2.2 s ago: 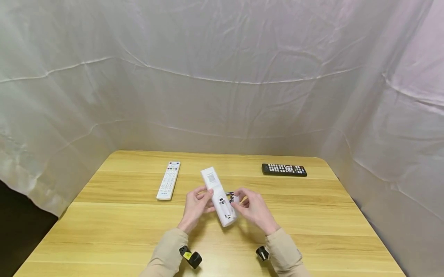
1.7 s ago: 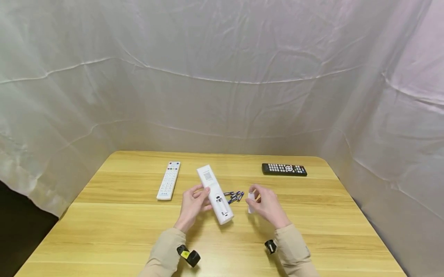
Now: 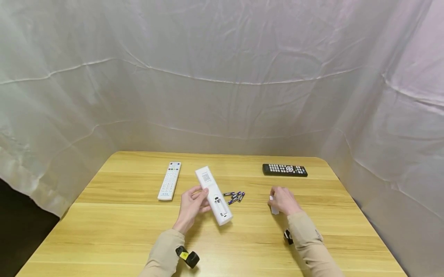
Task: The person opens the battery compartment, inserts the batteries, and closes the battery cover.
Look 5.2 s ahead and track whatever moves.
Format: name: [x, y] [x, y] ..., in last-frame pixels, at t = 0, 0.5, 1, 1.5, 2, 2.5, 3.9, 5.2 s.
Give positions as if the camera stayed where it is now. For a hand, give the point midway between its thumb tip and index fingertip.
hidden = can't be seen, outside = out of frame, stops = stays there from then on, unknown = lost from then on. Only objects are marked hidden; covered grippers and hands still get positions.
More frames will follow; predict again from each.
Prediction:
blue and silver battery: [241, 197] [241, 197] [241, 197] [241, 197] [241, 197] [242, 196] hidden [232, 208]
right hand: [271, 200] [271, 198] [269, 196] [253, 197] [242, 197] [242, 200] [245, 207] [233, 210]

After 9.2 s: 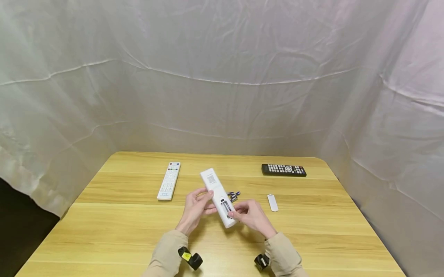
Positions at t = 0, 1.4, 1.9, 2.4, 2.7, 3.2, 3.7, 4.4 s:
right hand: [231, 213] [238, 207] [236, 207] [233, 205] [232, 204] [234, 205] [238, 207] [241, 202]

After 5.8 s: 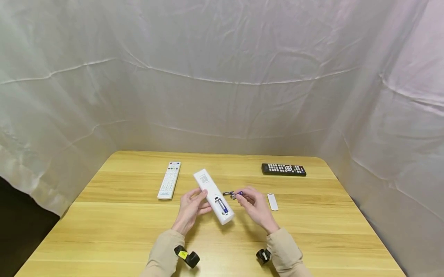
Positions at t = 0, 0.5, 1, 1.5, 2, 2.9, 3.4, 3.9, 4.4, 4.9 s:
blue and silver battery: [239, 194] [232, 199] [224, 206] stops
right hand: [237, 195] [234, 197] [225, 201] [223, 206] [223, 208] [226, 208] [226, 208] [226, 208] [226, 209] [232, 202]

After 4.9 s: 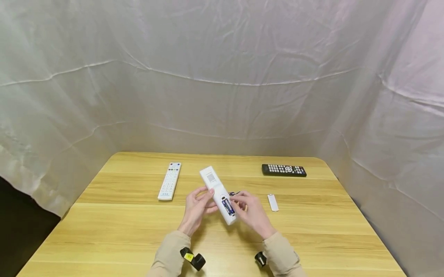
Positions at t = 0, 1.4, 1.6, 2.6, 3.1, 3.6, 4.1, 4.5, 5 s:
white battery cover: [273, 202] [273, 202] [269, 200] [269, 199] [265, 199] [257, 199] [248, 198] [241, 199] [235, 200]
right hand: [232, 202] [271, 197] [271, 197] [271, 198] [266, 198] [257, 198] [247, 196] [240, 197] [234, 199]

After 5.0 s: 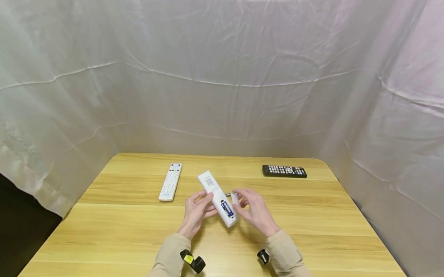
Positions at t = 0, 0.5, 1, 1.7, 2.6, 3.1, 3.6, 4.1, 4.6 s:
white remote control with back label: [218, 199] [217, 198] [217, 198] [219, 198] [220, 199] [220, 198] [217, 195] [215, 193] [204, 189]
white battery cover: [235, 200] [230, 205] [228, 206] [229, 209] [229, 209] [230, 209] [229, 207] [227, 204] hidden
left hand: [212, 193] [213, 193] [213, 192] [215, 193] [217, 192] [217, 192] [212, 192] [211, 188] [201, 179]
right hand: [234, 199] [229, 203] [227, 206] [227, 206] [228, 206] [229, 203] [233, 199] stops

